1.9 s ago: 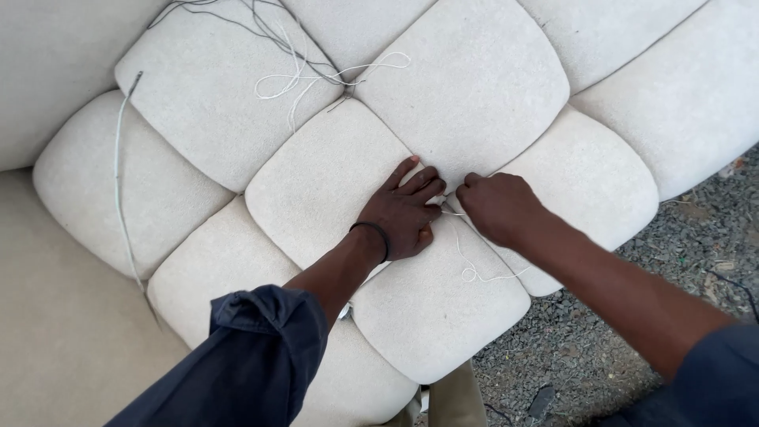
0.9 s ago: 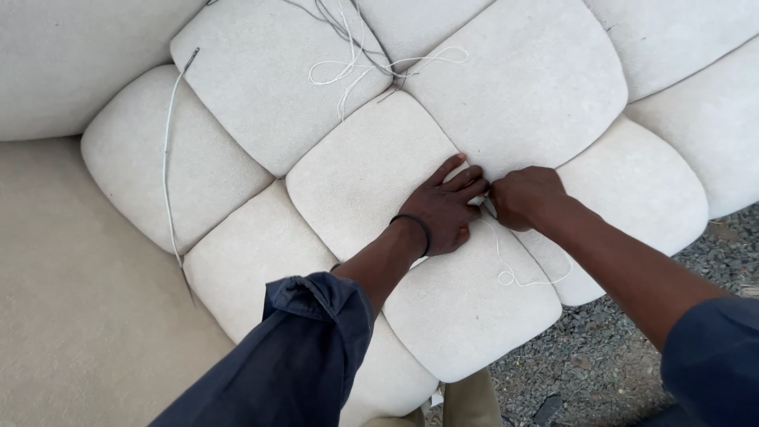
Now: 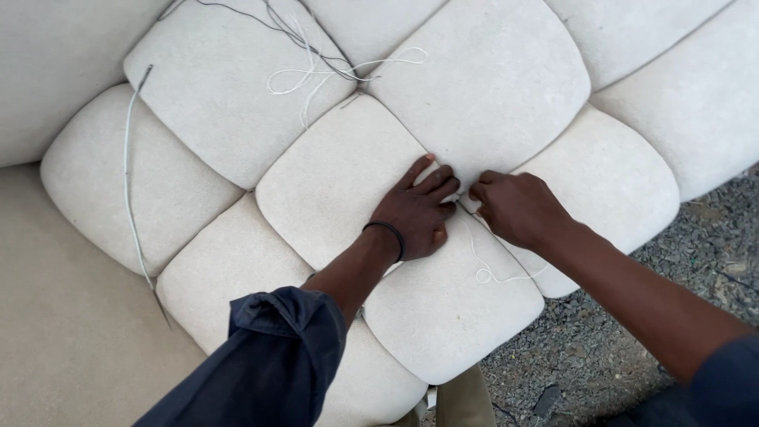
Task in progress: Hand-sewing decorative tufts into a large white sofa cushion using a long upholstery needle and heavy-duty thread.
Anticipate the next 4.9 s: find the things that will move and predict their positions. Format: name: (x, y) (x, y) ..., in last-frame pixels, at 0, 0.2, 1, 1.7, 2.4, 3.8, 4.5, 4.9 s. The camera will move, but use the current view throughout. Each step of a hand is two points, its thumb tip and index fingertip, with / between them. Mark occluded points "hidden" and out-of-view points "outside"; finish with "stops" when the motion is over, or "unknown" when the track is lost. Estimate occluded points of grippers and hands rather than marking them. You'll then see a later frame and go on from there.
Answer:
right hand: (483, 207)/(483, 204) (485, 202)/(483, 205) (483, 222)/(483, 227) (484, 222)/(481, 230) (490, 204)/(490, 206) (496, 230)/(478, 227) (478, 219)/(484, 230) (478, 216)/(483, 227)

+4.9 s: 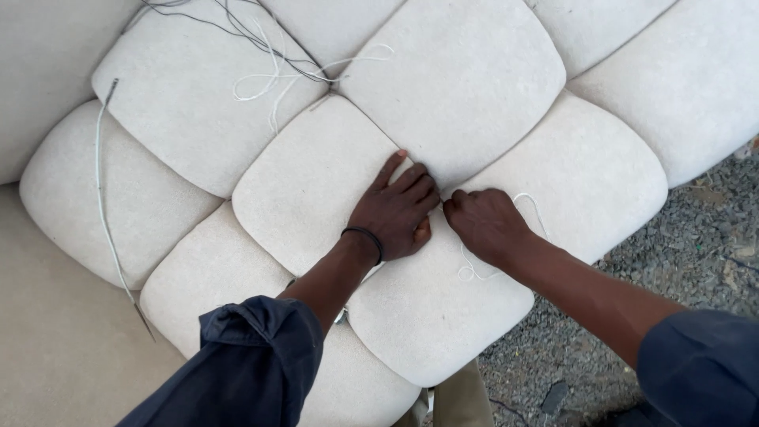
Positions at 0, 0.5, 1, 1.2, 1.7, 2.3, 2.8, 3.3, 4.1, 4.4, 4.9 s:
white sewing thread strand: (472, 273) (469, 275) (463, 272) (466, 273) (468, 272) (468, 275) (469, 272) (474, 269) (464, 267) (461, 266) (461, 256)
left hand: (428, 214)/(429, 202) (434, 194)/(428, 191) (442, 196)/(419, 185) (438, 195)/(421, 185) (444, 192)/(427, 191) (442, 189)/(425, 189) (443, 186)/(426, 187) (436, 183)/(427, 183) stops
right hand: (464, 213)/(469, 225) (458, 211)/(464, 225) (459, 214)/(460, 222) (459, 215)/(460, 225) (452, 206)/(461, 218) (450, 199)/(459, 215) (449, 200)/(458, 217) (457, 210)/(467, 219) (460, 177)/(444, 177) (470, 190)/(463, 201) (469, 211)/(474, 199)

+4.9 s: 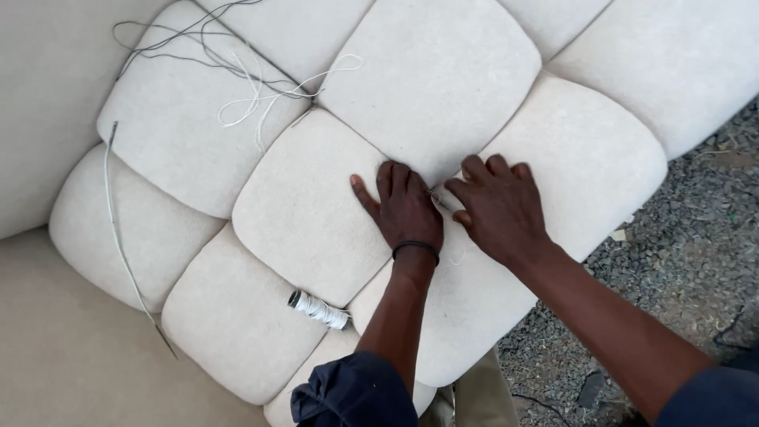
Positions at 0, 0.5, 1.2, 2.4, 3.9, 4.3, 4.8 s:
small curved upholstery needle: (435, 199) (437, 191) (428, 194) (419, 179) (407, 149) (397, 114) (427, 141)
white sewing thread strand: (453, 254) (442, 219) (426, 217) (425, 208) (534, 182) (489, 169) (540, 167)
left hand: (423, 189)/(419, 184) (419, 184)/(419, 182) (419, 199)/(423, 189) (414, 163)/(421, 173) (397, 145)/(367, 144) (392, 110)/(362, 126) (436, 84)/(419, 116)
right hand: (456, 209)/(460, 196) (453, 196)/(450, 174) (447, 218)/(463, 187) (446, 210)/(458, 184) (744, 151)/(719, 128) (624, 181)/(602, 168) (434, 128)/(421, 142)

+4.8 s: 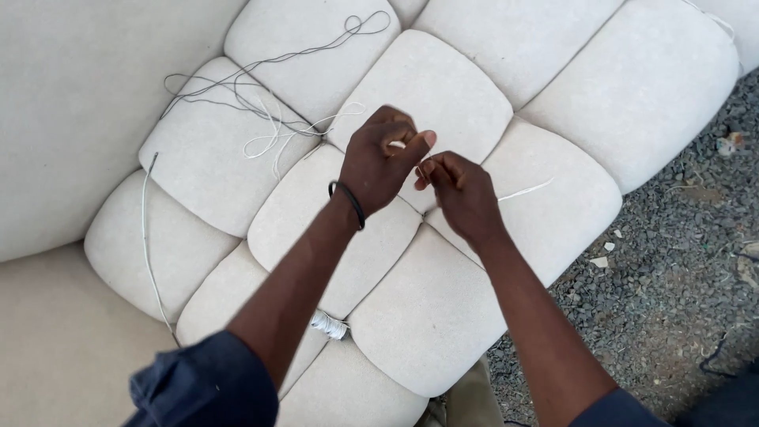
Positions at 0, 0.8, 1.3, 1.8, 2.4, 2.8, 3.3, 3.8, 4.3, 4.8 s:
small curved upholstery needle: (421, 173) (404, 131) (391, 164) (460, 312) (588, 357) (541, 224) (452, 209) (433, 218) stops
white sewing thread strand: (510, 196) (432, 179) (431, 202) (454, 281) (535, 363) (484, 264) (474, 230) (509, 249) (535, 230) (532, 229)
left hand: (427, 131)/(414, 154) (426, 222)/(420, 204) (423, 221)/(421, 214) (428, 252)/(437, 243) (431, 263)/(445, 253) (406, 256)/(406, 254) (413, 245)/(419, 245) (437, 237)/(423, 236) (445, 239)/(444, 238) (454, 237)/(443, 236)
right hand: (426, 163)/(416, 174) (409, 113)/(412, 143) (396, 169)/(383, 174) (461, 315)/(451, 304) (593, 351)/(581, 335) (554, 226)/(528, 206) (462, 201)/(456, 201) (435, 208)/(436, 206) (435, 211)/(439, 209) (430, 210)/(437, 202)

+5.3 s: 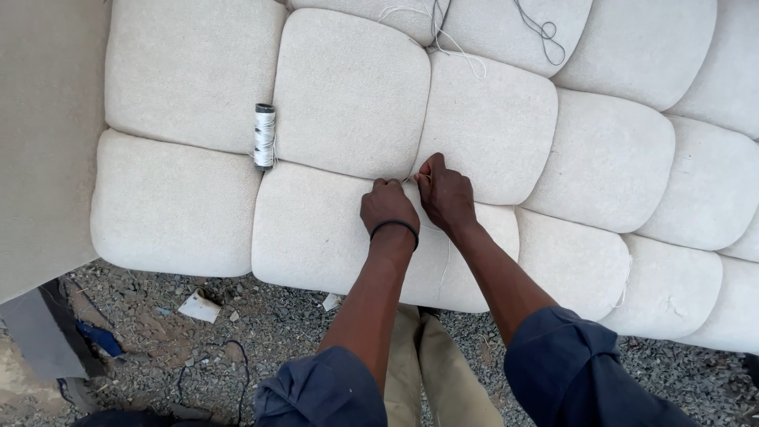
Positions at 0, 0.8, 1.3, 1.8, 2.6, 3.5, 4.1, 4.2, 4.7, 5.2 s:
white sewing thread strand: (446, 267) (448, 248) (444, 226) (446, 237) (449, 244) (449, 244) (448, 245) (448, 244) (445, 226) (441, 231)
left hand: (396, 204)/(396, 198) (401, 198)/(394, 195) (407, 212)/(403, 205) (408, 211)/(405, 199) (407, 204)/(408, 195) (407, 206)/(409, 196) (410, 208)/(411, 196) (410, 207)/(411, 196) (398, 201)/(382, 191) (393, 195)/(383, 184)

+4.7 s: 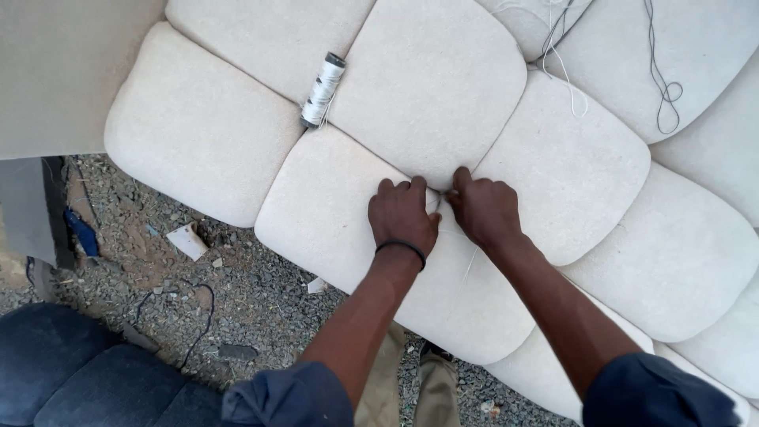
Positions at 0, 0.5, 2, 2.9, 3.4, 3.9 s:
white sewing thread strand: (471, 261) (467, 266) (469, 263) (466, 237) (470, 256) (467, 235)
right hand: (455, 199)/(463, 193) (468, 200)/(466, 192) (473, 191)/(476, 193) (472, 199)/(472, 199) (462, 193)/(467, 199) (470, 183)/(472, 193)

